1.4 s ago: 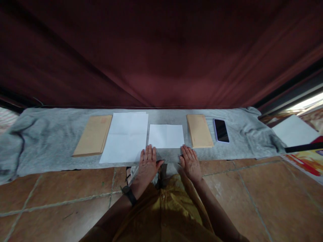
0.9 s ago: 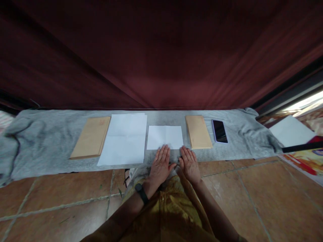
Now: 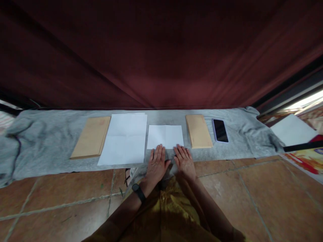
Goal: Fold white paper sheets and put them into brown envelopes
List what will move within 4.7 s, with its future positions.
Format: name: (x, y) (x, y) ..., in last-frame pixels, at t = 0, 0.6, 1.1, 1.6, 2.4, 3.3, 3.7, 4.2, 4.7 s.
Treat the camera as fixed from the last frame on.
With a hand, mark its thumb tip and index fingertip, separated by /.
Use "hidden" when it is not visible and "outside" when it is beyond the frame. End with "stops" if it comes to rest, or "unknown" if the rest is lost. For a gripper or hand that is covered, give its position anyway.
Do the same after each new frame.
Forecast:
left hand: (169, 160)/(165, 149) (160, 156)/(155, 146) (155, 148)/(152, 140) (157, 150)/(157, 142) (162, 154)/(161, 145) (161, 153)/(159, 145) (163, 157)/(161, 147) (155, 150)/(154, 143) (153, 142)/(149, 138)
right hand: (175, 158)/(174, 148) (179, 157)/(178, 148) (179, 157)/(178, 148) (179, 157)/(178, 148) (177, 155)/(177, 145) (183, 155)/(181, 146) (171, 158)/(169, 149) (178, 158)/(177, 148) (179, 158)/(178, 149)

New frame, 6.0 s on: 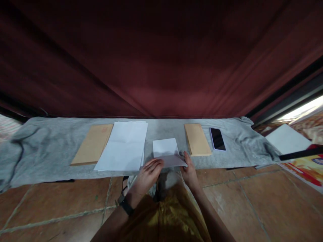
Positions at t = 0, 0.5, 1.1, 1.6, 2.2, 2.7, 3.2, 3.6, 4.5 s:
folded white paper sheet: (167, 152) (167, 160) (166, 151) stops
left hand: (159, 169)/(166, 167) (151, 172)/(158, 159) (155, 159)/(152, 148) (155, 156)/(149, 145) (155, 156)/(149, 145) (155, 156)/(154, 148) (156, 159)/(160, 152) (156, 160)/(160, 152) (159, 169)/(160, 159)
right hand: (182, 165)/(184, 152) (183, 165)/(177, 159) (179, 158)/(178, 158) (179, 155)/(179, 156) (179, 156)/(178, 151) (179, 157)/(176, 151) (179, 157)/(176, 151) (179, 157)/(177, 151) (163, 168)/(160, 159)

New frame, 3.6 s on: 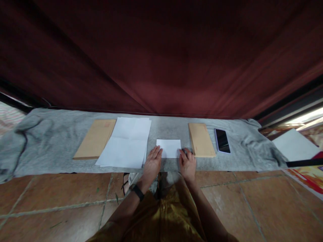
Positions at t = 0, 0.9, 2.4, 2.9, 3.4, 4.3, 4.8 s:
left hand: (159, 158)/(163, 151) (161, 167)/(162, 158) (165, 170)/(163, 158) (165, 171)/(163, 160) (166, 172)/(163, 160) (165, 171)/(164, 159) (159, 161)/(159, 154)
right hand: (182, 157)/(180, 150) (166, 167)/(162, 158) (180, 168)/(180, 158) (158, 159)/(154, 152) (157, 152)/(155, 145) (173, 167)/(170, 156) (178, 167)/(177, 157)

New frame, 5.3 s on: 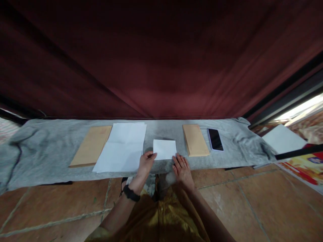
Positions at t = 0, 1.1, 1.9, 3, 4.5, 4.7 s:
folded white paper sheet: (165, 149) (165, 154) (164, 154) (163, 154) (164, 159) (163, 155)
left hand: (157, 152)/(156, 155) (155, 161)/(157, 154) (165, 172)/(166, 160) (163, 172)/(161, 159) (157, 155)/(156, 155) (154, 154)/(152, 156)
right hand: (174, 167)/(173, 157) (173, 153)/(172, 151) (169, 171)/(168, 160) (173, 161)/(172, 152) (176, 167)/(175, 157) (180, 164)/(179, 156)

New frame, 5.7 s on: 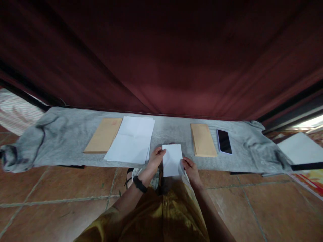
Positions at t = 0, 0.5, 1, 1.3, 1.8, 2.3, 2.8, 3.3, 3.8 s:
folded white paper sheet: (173, 160) (176, 159) (177, 149) (179, 141) (176, 150) stops
left hand: (166, 150)/(166, 151) (168, 147)/(168, 147) (166, 141)/(165, 142) (160, 141)/(161, 142) (169, 167)/(173, 159) (170, 170)/(172, 159) (169, 170)/(167, 157) (169, 173)/(168, 157) (165, 171)/(170, 158)
right hand: (182, 160)/(179, 161) (185, 157)/(182, 157) (187, 152)/(184, 151) (185, 153)/(180, 146) (181, 165)/(174, 159) (175, 170)/(174, 159) (183, 170)/(181, 160) (187, 164)/(183, 157) (172, 170)/(169, 160)

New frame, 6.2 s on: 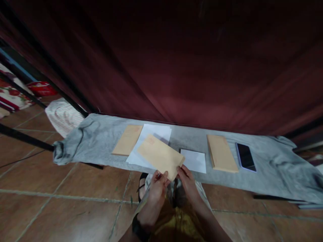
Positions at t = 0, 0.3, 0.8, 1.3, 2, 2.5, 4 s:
brown envelope: (160, 156) (165, 158) (169, 161) (170, 176) (167, 177) (165, 176) (156, 161)
left hand: (169, 173)/(164, 175) (170, 175)/(166, 174) (174, 188)/(171, 183) (169, 191)/(173, 164) (168, 196)/(174, 165) (164, 191)/(174, 165) (152, 172)/(163, 151)
right hand: (177, 168)/(174, 165) (179, 171)/(177, 168) (183, 167)/(180, 167) (184, 178)/(180, 176) (185, 180)/(181, 177) (184, 177)/(183, 176) (198, 164)/(206, 159)

